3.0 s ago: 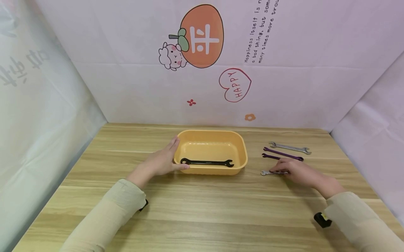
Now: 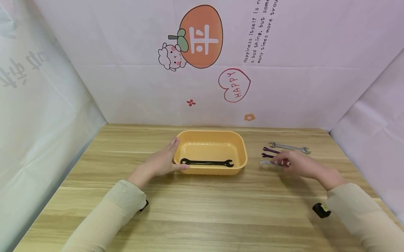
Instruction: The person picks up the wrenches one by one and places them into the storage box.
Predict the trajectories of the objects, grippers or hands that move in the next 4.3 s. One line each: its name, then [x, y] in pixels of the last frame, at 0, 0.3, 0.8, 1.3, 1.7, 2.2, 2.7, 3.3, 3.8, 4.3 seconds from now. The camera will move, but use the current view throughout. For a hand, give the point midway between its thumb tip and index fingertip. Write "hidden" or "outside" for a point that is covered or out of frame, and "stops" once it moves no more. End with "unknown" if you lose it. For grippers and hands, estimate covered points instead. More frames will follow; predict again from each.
small silver wrench: [278, 164] [277, 160] [270, 156] [262, 152] [249, 151] [236, 150] [225, 153] [214, 156] [211, 158] [209, 157]
right hand: [281, 165] [280, 161] [274, 158] [265, 154] [255, 152] [241, 151] [228, 155] [216, 158] [214, 159] [212, 159]

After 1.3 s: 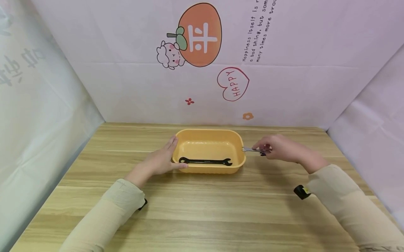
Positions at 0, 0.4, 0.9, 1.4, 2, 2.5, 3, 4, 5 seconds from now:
small silver wrench: [260, 150] [248, 149] [235, 149] [223, 152] [213, 155] [210, 157] [208, 156] stops
right hand: [263, 152] [253, 151] [240, 150] [227, 153] [215, 157] [212, 158] [211, 158] [208, 158] [207, 156]

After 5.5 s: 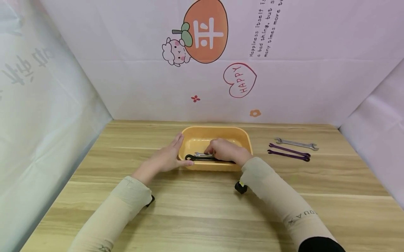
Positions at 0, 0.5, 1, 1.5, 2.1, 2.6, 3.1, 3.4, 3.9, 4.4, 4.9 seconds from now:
right hand: [213, 154] [213, 154] [214, 153] [221, 149] [234, 148] [251, 144] [266, 142] [275, 142] [284, 146] [287, 152] [289, 154]

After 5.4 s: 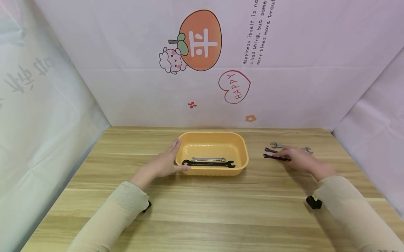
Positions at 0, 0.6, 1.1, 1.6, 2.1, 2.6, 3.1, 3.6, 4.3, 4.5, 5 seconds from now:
purple combination wrench: [283, 159] [283, 159] [284, 159] [283, 157] [281, 154] [276, 150] [268, 149] [259, 146] [244, 146] [239, 145] [227, 145]
right hand: [284, 158] [284, 158] [284, 158] [285, 157] [282, 155] [280, 150] [272, 149] [264, 147] [248, 146] [244, 146] [233, 147]

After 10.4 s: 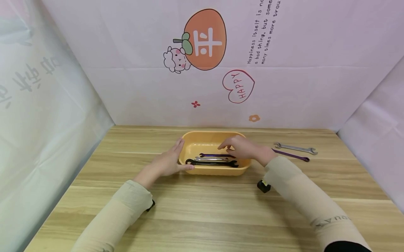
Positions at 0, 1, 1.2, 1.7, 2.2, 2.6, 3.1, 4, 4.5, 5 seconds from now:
right hand: [226, 150] [243, 146] [249, 146] [262, 144] [275, 144] [278, 148] [282, 151] [283, 152] stops

